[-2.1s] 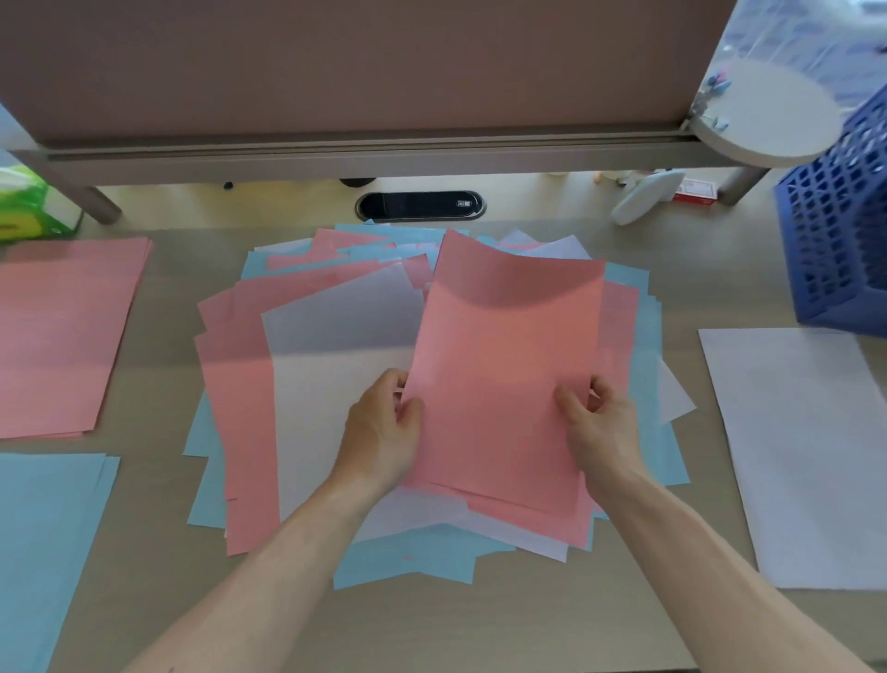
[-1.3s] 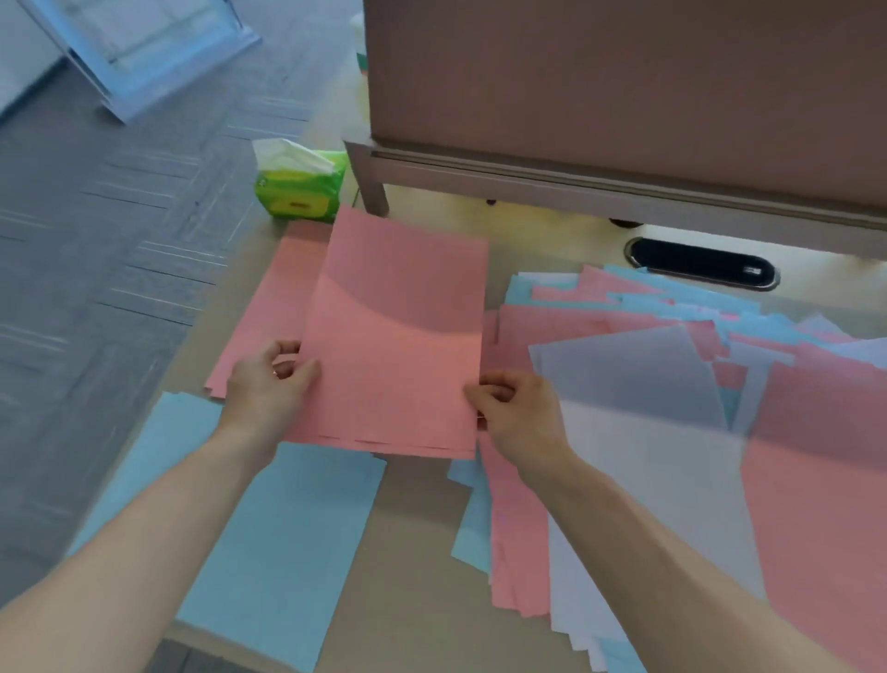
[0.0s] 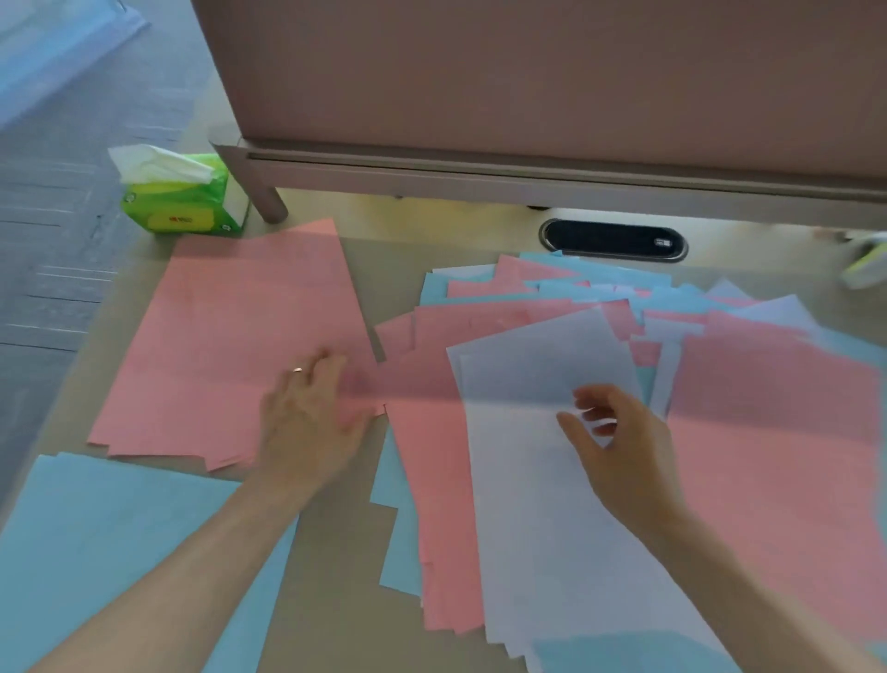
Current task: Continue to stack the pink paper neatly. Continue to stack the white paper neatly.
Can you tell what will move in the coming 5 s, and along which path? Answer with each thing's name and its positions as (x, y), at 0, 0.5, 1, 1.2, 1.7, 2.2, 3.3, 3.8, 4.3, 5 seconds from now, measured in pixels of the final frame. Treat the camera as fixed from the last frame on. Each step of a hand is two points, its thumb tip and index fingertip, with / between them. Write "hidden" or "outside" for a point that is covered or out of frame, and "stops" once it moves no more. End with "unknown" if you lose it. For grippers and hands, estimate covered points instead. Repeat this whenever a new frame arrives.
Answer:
pink paper sheets: (277, 340) (279, 333) (229, 341) (228, 344) (225, 334) stops
white paper sheet: (554, 479) (554, 479) (554, 479) (554, 479) (554, 479) (559, 468) (792, 481) outside outside outside
pink paper sheet: (769, 458) (769, 458) (769, 458) (769, 458) (769, 458) (769, 458) (769, 458) (769, 458) (769, 458) (671, 472)
left hand: (366, 407)/(341, 360) (228, 385)/(210, 405) (136, 362)/(117, 353) (138, 377)/(119, 366) (234, 369)/(212, 345) (505, 430)/(475, 421) (751, 480)/(756, 507) outside outside (723, 476)/(656, 445)
right hand: (563, 418)/(572, 401) (338, 405)/(358, 380) (268, 397)/(294, 355) (244, 389)/(284, 349) (305, 363)/(340, 327) (589, 474)/(615, 415) outside outside outside (853, 527)/(865, 479)

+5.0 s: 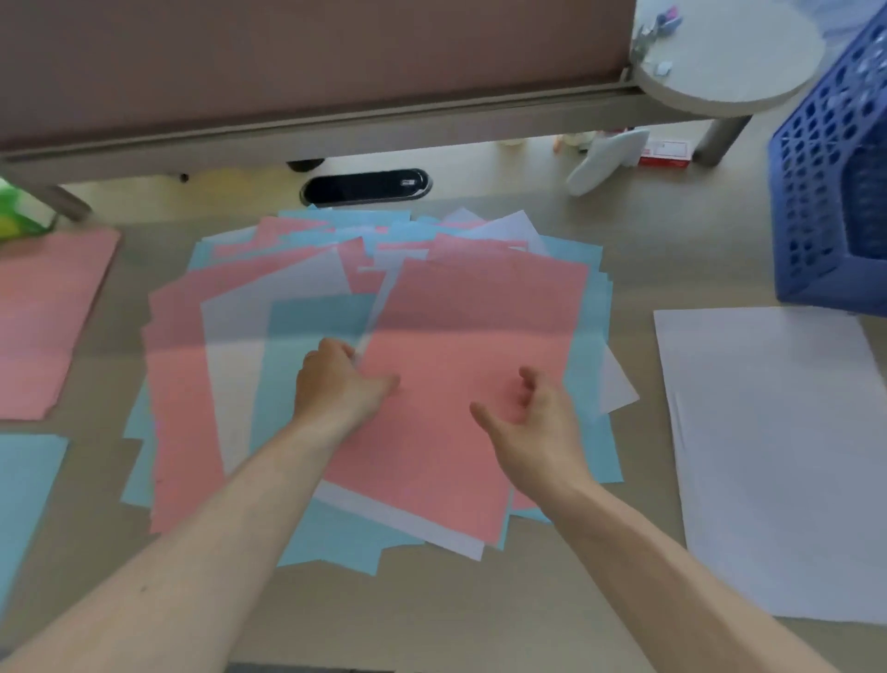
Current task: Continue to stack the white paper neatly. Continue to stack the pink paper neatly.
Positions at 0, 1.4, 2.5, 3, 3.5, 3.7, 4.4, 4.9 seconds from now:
pink paper sheet: (446, 395) (129, 343) (43, 326) stops
white paper sheet: (409, 525) (409, 525) (409, 525) (393, 395) (424, 405) (461, 358) (681, 377) (759, 456)
left hand: (400, 377)/(351, 359) outside (132, 335)/(128, 338) (339, 393)/(319, 379) (365, 376)/(367, 376) (402, 319)/(403, 326) (598, 380)/(595, 396) (700, 467)/(694, 493)
right hand: (475, 400)/(525, 363) (118, 334)/(123, 359) (163, 316)/(168, 329) (358, 436)/(387, 373) (432, 409)/(466, 349) (504, 375)/(554, 341) (771, 400)/(784, 406) outside

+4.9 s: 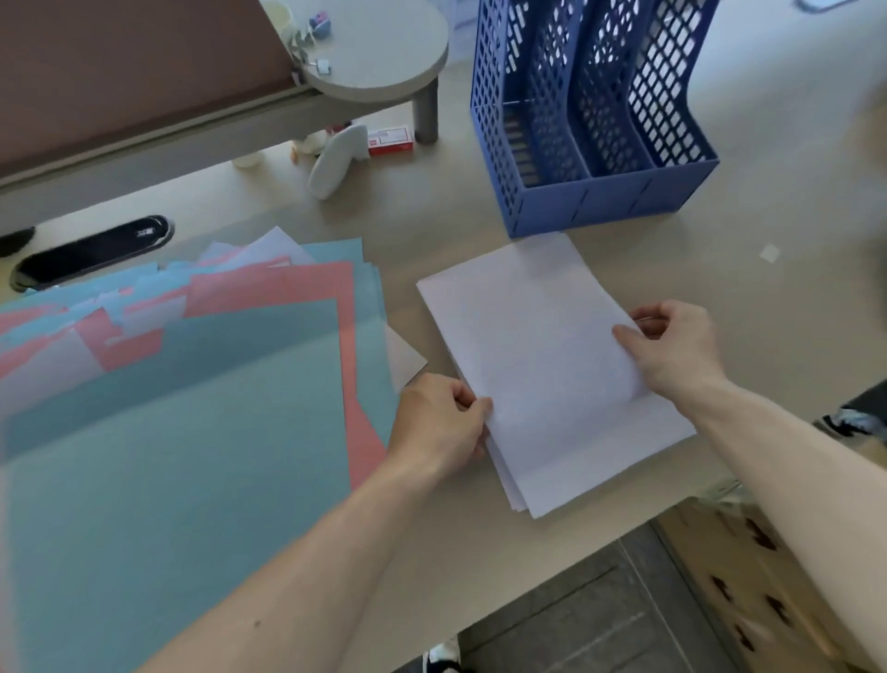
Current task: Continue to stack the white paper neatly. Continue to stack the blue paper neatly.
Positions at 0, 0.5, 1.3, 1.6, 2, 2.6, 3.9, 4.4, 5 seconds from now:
white paper sheet: (552, 368) (551, 347) stops
blue paper sheets: (243, 430) (243, 430) (266, 441) (232, 450) (137, 517) (87, 468) outside outside outside
white paper sheet: (35, 382) (35, 382) (35, 382) (35, 382) (35, 382) (35, 382) (35, 382) (35, 382) outside
left hand: (480, 401)/(481, 424) (347, 380)/(330, 367) (196, 426)/(137, 433) (126, 445)/(115, 477) (15, 530)/outside outside outside outside outside
right hand: (616, 329)/(629, 322) (407, 382)/(416, 330) (304, 474)/(319, 383) (280, 476)/(290, 384) (163, 542)/(174, 439) (97, 468)/(159, 392) outside outside (13, 530)/(31, 445)

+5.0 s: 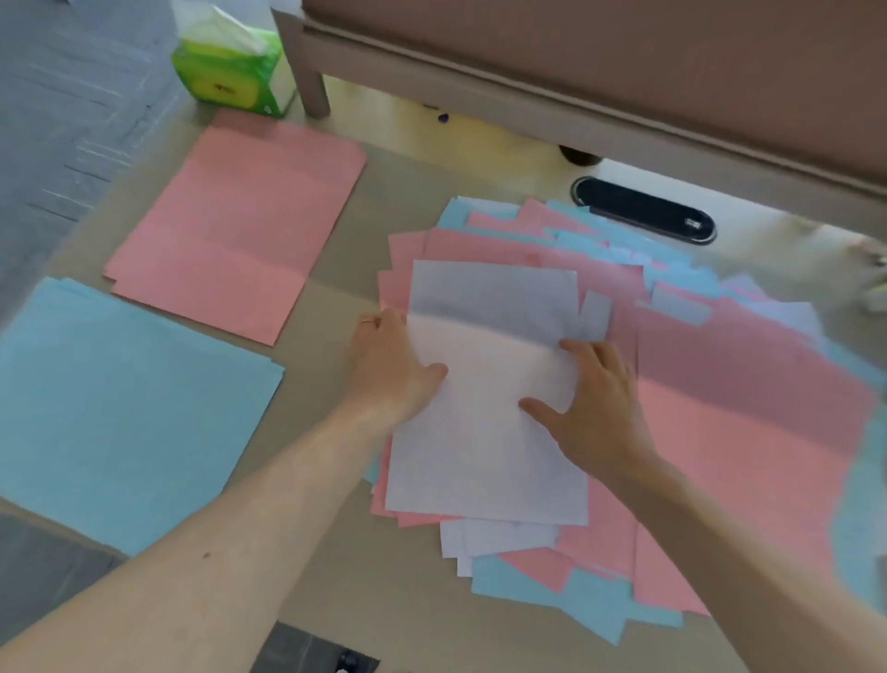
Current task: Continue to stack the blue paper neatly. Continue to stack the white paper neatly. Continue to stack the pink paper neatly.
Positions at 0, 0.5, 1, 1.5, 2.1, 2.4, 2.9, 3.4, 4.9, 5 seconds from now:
white paper sheet: (488, 391) (500, 385) (748, 338) outside outside outside stops
pink paper sheets: (735, 444) (735, 444) (735, 444) (735, 444) (735, 444) (735, 444) (735, 444) (688, 468) (740, 471) (751, 439)
left hand: (441, 366)/(405, 327) (445, 353)/(446, 353) (659, 302)/(656, 310) outside outside outside (672, 454)/(642, 395) (709, 458)/(689, 459) (687, 442)/(752, 406) (692, 415)/(763, 380)
right hand: (525, 404)/(565, 348) (524, 398)/(579, 331) (812, 387)/(799, 397) outside outside outside (771, 538)/(786, 468) (769, 536)/(792, 461) (784, 471)/(827, 451) (809, 453)/(829, 436)

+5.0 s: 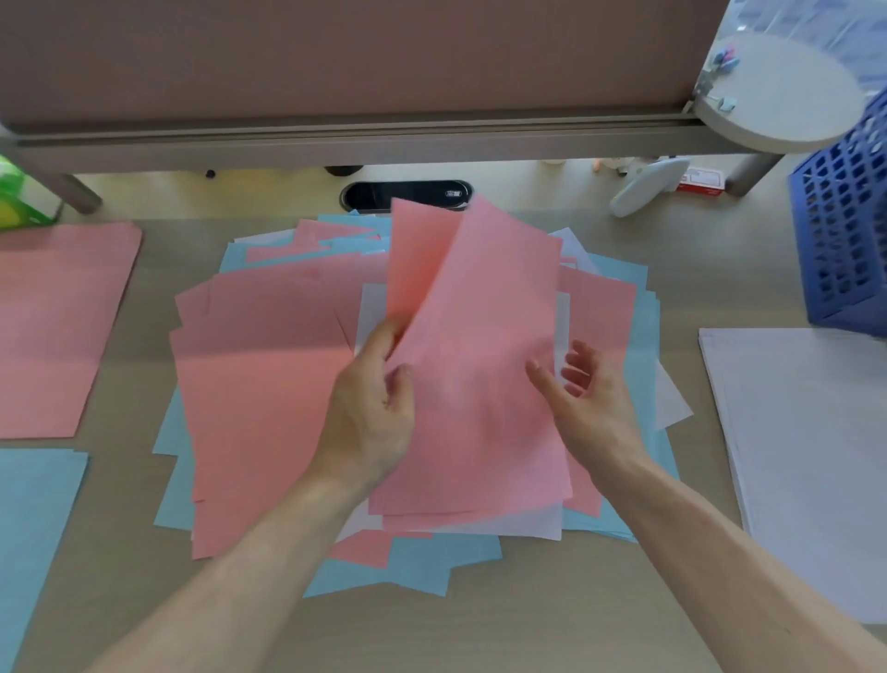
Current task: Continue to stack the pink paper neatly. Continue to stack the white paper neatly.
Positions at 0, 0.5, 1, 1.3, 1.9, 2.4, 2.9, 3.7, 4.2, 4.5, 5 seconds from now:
pink paper sheets: (474, 368) (272, 346) outside outside outside outside hidden hidden hidden hidden hidden
pink paper sheet: (263, 423) (263, 423) (263, 423) (263, 423) (277, 413) (187, 372) (29, 319) stops
white paper sheets: (374, 308) (374, 308) (374, 308) (374, 308) (374, 308) (374, 308) (374, 308) (374, 308) (407, 402) (422, 414) (343, 428)
left hand: (401, 366)/(430, 317) (212, 348)/(217, 366) outside outside (179, 370)/(155, 357) (69, 323)/(66, 321) outside (328, 361)/(324, 340) (399, 383)/(388, 382) (410, 392)/(392, 365) (339, 393)/(329, 360)
right hand: (530, 361)/(568, 339) (348, 338)/(355, 320) (54, 322)/(59, 313) (62, 328)/(78, 320) (284, 356)/(352, 309) (239, 306)/(242, 318) (84, 308)/(89, 291) (386, 351)/(410, 319) (429, 423)/(479, 362) (432, 424)/(480, 363) (426, 384)/(440, 368)

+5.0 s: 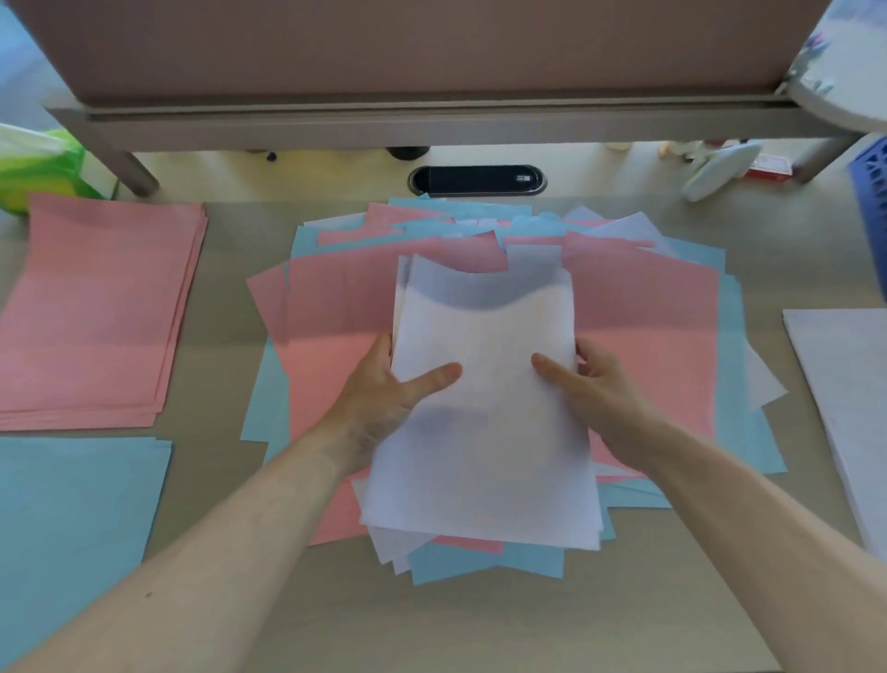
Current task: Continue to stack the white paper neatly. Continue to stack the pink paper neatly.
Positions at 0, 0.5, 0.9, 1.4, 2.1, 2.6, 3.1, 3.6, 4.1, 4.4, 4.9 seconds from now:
white paper sheets: (485, 402) (839, 405) outside outside outside outside hidden hidden hidden hidden hidden
pink paper sheet: (644, 340) (644, 340) (644, 340) (644, 340) (628, 359) (460, 318) (119, 333) (85, 313) stops
pink paper sheets: (363, 333) (363, 333) (363, 333) (363, 333) (363, 333) (363, 333) (363, 333) (363, 333) (468, 363) (455, 354) (380, 364)
left hand: (458, 370)/(434, 339) (712, 370)/(732, 389) (858, 410)/(850, 438) (840, 375)/(812, 395) (592, 331)/(581, 341) (381, 306)/(383, 308) (33, 303)/(32, 319) (28, 292)/outside (384, 344)/(363, 346) (378, 337)/(362, 364) (296, 354)/(291, 352)
right hand: (535, 363)/(541, 348) (883, 394)/outside outside outside (675, 365)/(721, 339) (538, 301)/(534, 314) (201, 309)/(202, 320) (169, 283)/(183, 292) (480, 342)/(544, 310) (470, 343)/(528, 304) (416, 335)/(473, 299)

